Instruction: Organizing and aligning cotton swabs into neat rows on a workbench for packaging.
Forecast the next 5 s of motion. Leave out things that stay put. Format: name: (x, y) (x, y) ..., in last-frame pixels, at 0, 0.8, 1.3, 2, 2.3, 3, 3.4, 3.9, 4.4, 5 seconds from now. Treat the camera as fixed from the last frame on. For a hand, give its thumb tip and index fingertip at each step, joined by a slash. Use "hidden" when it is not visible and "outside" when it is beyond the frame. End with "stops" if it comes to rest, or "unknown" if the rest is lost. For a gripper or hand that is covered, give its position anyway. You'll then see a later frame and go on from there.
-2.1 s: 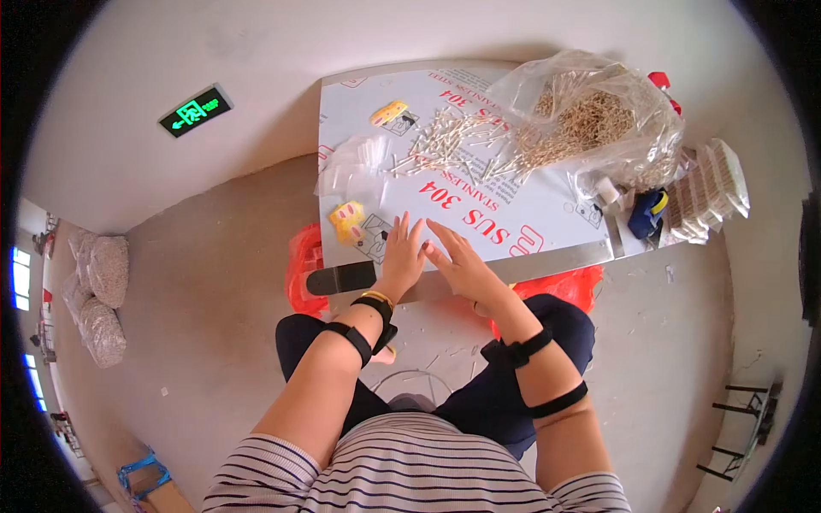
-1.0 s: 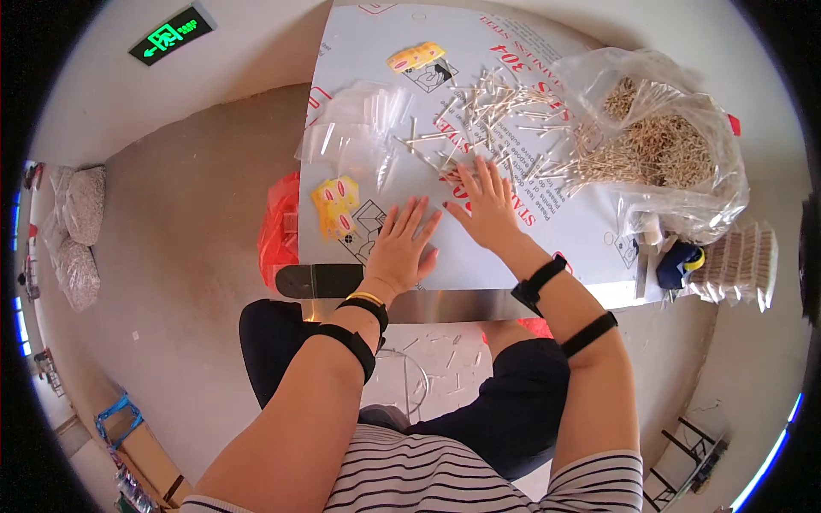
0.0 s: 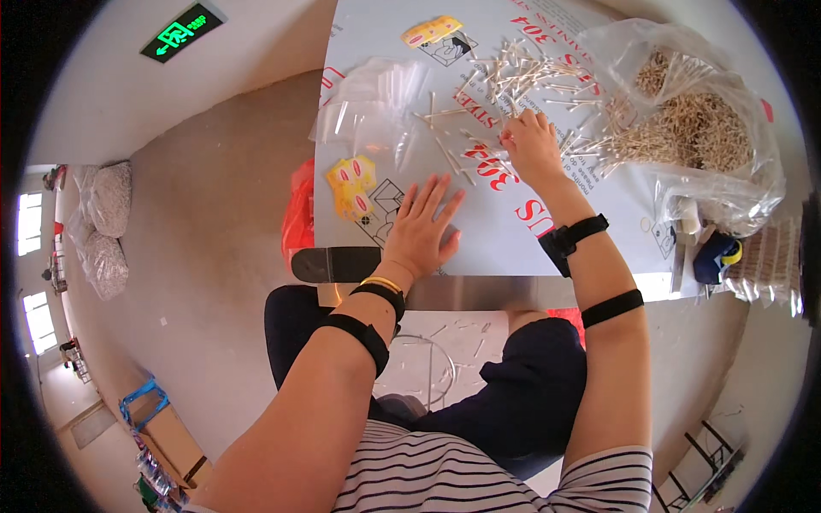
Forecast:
wooden cotton swab: hidden (450, 111) (469, 129) (503, 137) hidden hidden hidden hidden hidden hidden
right hand: (508, 139)/(507, 136) (475, 128)/(478, 124) (474, 132)/(457, 114) (518, 146)/(504, 129) (584, 256)/(576, 246) (510, 173)/(508, 166) (538, 174)/(533, 171) (533, 171)/(535, 168) (631, 303)/(632, 303) (532, 157)/(515, 135)

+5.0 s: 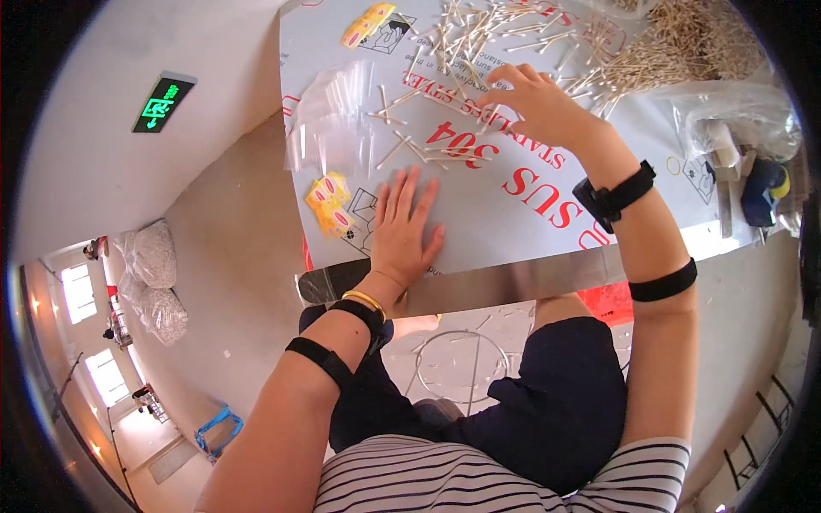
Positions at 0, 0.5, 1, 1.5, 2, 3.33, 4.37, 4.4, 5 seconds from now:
bunch of cotton swabs: (443, 154) (443, 154) (443, 154) (445, 149) (448, 148) (469, 147) (487, 143) stops
wooden cotton swab: hidden hidden hidden hidden hidden hidden (449, 144) (449, 144) (466, 154)
wooden cotton swab: (391, 151) (391, 151) (394, 152) (460, 198) stops
left hand: (436, 228)/(436, 180) (435, 227)/(430, 183) (388, 165)/(384, 158) (398, 158)/(404, 135) (404, 170)/(401, 167) (452, 191)/(436, 139) (426, 144)/(424, 137) (425, 143)/(424, 138) (444, 158)/(446, 146)
right hand: (514, 119)/(484, 100) (499, 124)/(504, 119) (491, 126)/(494, 124) (471, 145)/(472, 135) (472, 162)/(475, 151) (497, 162)/(484, 117) (528, 154)/(513, 143) (529, 155)/(513, 143) (491, 160)/(489, 154)

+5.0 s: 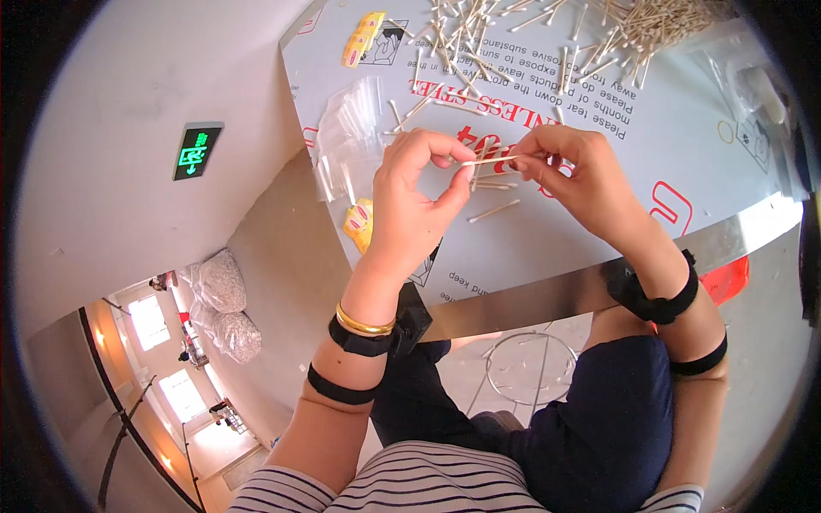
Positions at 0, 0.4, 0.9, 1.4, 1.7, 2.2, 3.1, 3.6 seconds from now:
left hand: (464, 171)/(461, 160) (476, 173)/(476, 162) (462, 164)/(447, 159) (471, 169)/(462, 168) (445, 139)/(446, 134) (392, 138)/(404, 105) (439, 120)/(433, 115) (413, 92)/(413, 81)
right hand: (517, 165)/(515, 157) (515, 164)/(507, 156) (556, 144)/(546, 140) (558, 150)/(549, 149) (553, 154)/(548, 154) (551, 163)/(546, 162) stops

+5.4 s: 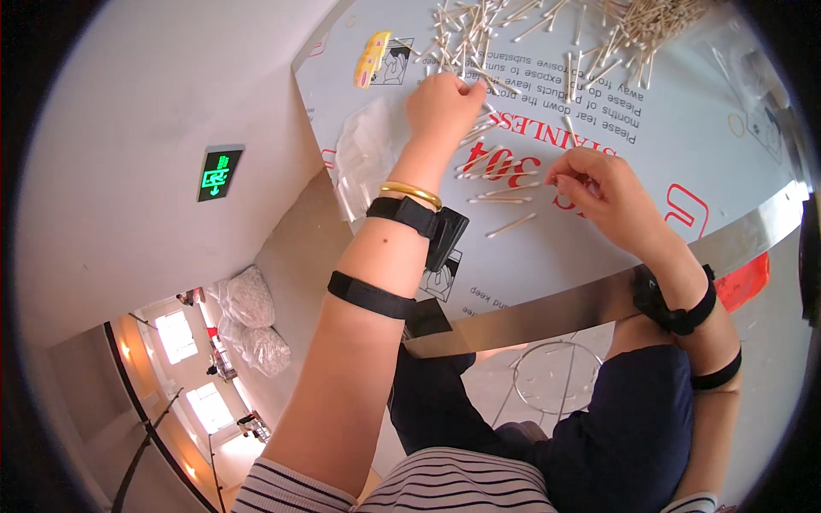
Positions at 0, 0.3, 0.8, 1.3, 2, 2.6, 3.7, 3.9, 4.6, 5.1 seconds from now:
bunch of cotton swabs: (495, 164) (495, 164) (495, 164) (495, 164) (495, 164) (487, 152) (486, 150) (495, 155) (496, 172) (505, 173)
left hand: (484, 89)/(467, 100) (477, 95)/(464, 103) (451, 107)/(442, 104) (504, 118)/(496, 117) (447, 133)/(442, 117) (477, 148)/(479, 125) (495, 144)/(472, 106) (527, 171)/(491, 116) (522, 217)/(463, 159) (540, 232)/(495, 161)
right hand: (565, 181)/(557, 182) (563, 183)/(558, 183) (562, 183)/(557, 183) (571, 162)/(566, 158) (776, 241)/(781, 244) (582, 140)/(594, 141) (537, 105)/(530, 101) (557, 131)/(553, 125) (577, 171)/(574, 164) (572, 182)/(570, 175)

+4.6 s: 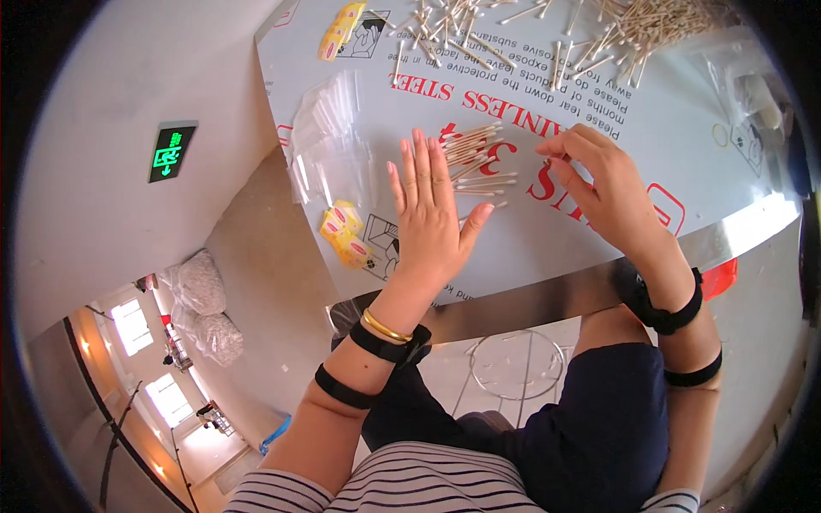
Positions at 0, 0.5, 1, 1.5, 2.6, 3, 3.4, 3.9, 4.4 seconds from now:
left hand: (490, 205)/(431, 140) (508, 222)/(466, 145) (494, 184)/(460, 115) (437, 189)/(395, 138) (440, 217)/(448, 188) (456, 208)/(457, 203) (470, 223)/(467, 217) (489, 205)/(472, 149) (502, 198)/(469, 129)
right hand: (555, 162)/(552, 154) (550, 172)/(547, 164) (546, 173)/(545, 169) (504, 150)/(491, 110) (532, 148)/(523, 142) (516, 167)/(513, 162) (522, 163)/(513, 166) (557, 129)/(548, 129) (544, 149)/(530, 135)

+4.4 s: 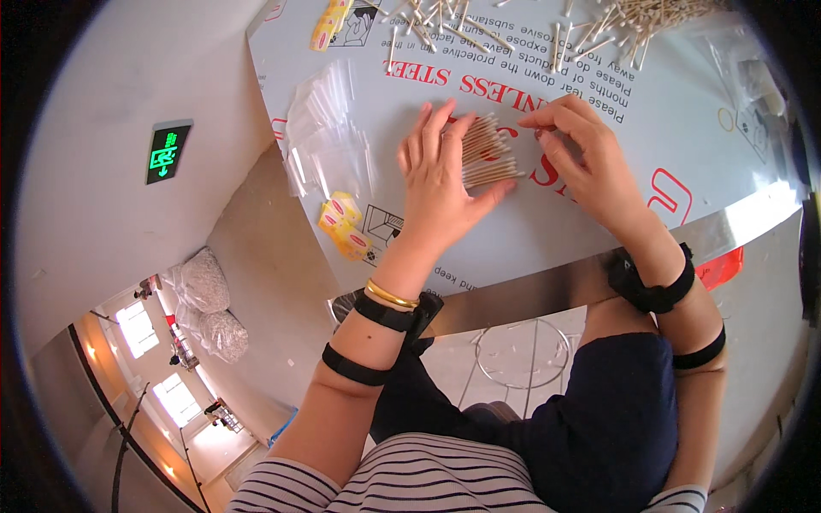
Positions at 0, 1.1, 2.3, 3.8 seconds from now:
left hand: (503, 184)/(467, 114) (487, 186)/(425, 126) (498, 187)/(450, 118) (455, 160)/(435, 118)
right hand: (546, 133)/(531, 119) (491, 202)/(502, 103) (498, 205)/(508, 109) (500, 48)/(500, 43)

